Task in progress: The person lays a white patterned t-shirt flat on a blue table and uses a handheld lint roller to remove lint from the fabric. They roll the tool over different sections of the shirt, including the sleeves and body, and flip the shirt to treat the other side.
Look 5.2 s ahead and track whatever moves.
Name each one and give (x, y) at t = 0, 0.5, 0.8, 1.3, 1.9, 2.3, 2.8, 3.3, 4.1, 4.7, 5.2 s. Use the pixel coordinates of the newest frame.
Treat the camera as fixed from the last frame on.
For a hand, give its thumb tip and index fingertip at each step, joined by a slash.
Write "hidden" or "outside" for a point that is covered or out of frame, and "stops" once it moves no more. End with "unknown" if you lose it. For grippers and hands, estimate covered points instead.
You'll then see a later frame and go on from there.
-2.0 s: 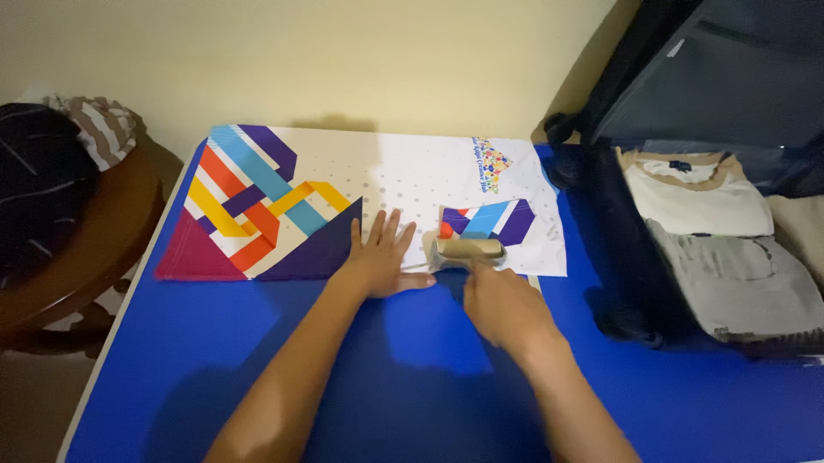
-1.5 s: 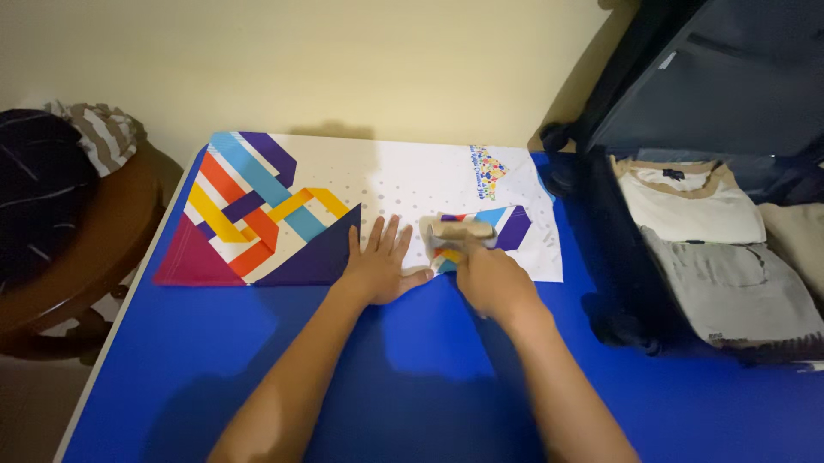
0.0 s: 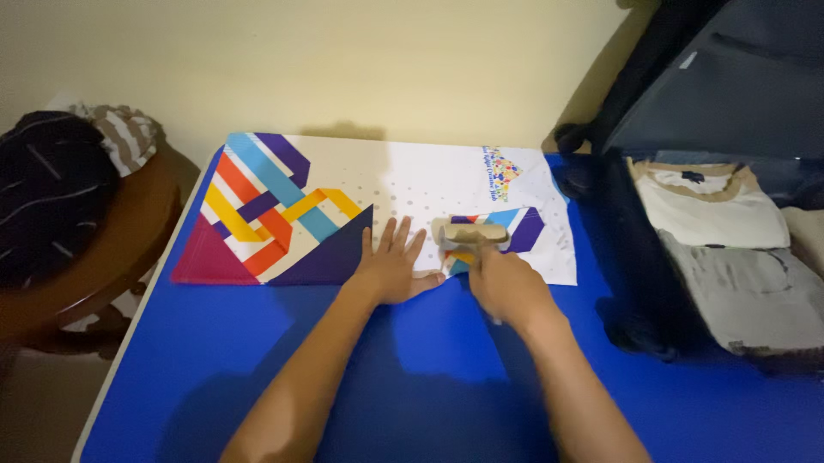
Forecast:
white t-shirt with colorful pattern: (379, 198) (379, 198) (379, 198) (379, 198) (379, 198) (379, 198) (379, 198) (378, 205) (393, 242) (385, 235) (394, 230)
gray-handled lint roller: (472, 240) (479, 264) (479, 258) (465, 315) (471, 205) (440, 209) (471, 287) stops
left hand: (443, 282)/(420, 230) (442, 284)/(419, 231) (443, 285)/(419, 229) (408, 250)/(411, 220) (334, 255)/(323, 219) (333, 256)/(320, 215) (334, 255)/(322, 214) (333, 265)/(321, 223) (383, 257)/(380, 227) (539, 204)/(557, 198) (557, 195)/(567, 189)
right hand: (477, 261)/(484, 252) (487, 280)/(488, 285) (489, 291)/(489, 272) (504, 336)/(493, 307) (495, 230)/(499, 209) (467, 224)/(468, 195) (525, 290)/(518, 271) (537, 292)/(537, 284) (577, 221)/(578, 220) (567, 236)/(573, 236) (586, 236)/(598, 228)

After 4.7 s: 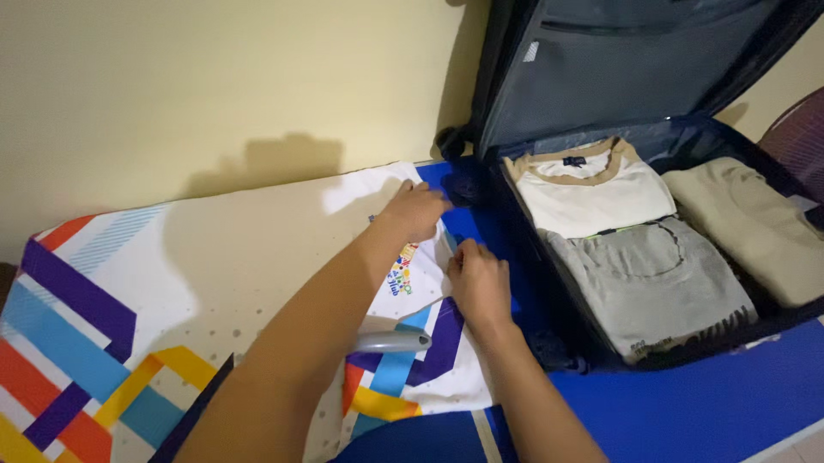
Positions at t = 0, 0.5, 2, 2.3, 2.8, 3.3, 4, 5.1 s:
white t-shirt with colorful pattern: (238, 315) (242, 310) (257, 310) (254, 313) (256, 323) stops
gray-handled lint roller: (367, 342) (367, 342) (367, 342) (367, 342) (367, 342) (367, 342) (373, 291) (425, 278)
left hand: (425, 226)/(444, 214) (439, 213)/(450, 204) (444, 189)/(448, 176) (448, 202)/(446, 194) (453, 209)/(448, 184) (393, 203)/(391, 186) (224, 378)/(215, 329) (231, 426)/(212, 372)
right hand: (452, 262)/(459, 261) (468, 261)/(480, 248) (485, 279)/(498, 279) (487, 285)/(502, 252) (456, 288)/(474, 258) (430, 285)/(436, 248) (396, 325)/(404, 296) (451, 322)/(460, 281)

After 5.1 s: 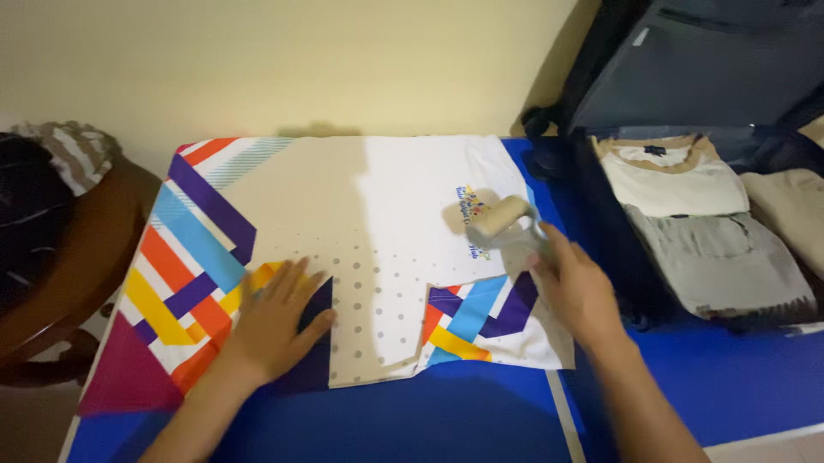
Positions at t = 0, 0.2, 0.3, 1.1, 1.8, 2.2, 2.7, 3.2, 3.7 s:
gray-handled lint roller: (509, 225) (550, 227) (555, 233) (550, 241) (534, 202) (527, 187) (527, 189) (532, 208) (534, 216)
left hand: (332, 316)/(317, 271) (409, 315)/(401, 271) (467, 320)/(467, 279) (497, 326)/(500, 294) stops
right hand: (534, 262)/(545, 228) (570, 259)/(570, 228) (581, 265)/(574, 238) (572, 261)/(571, 252) (549, 225)/(551, 205) (535, 217)/(541, 190) (533, 215)/(537, 194) (546, 220)/(545, 214) (556, 226)/(552, 221)

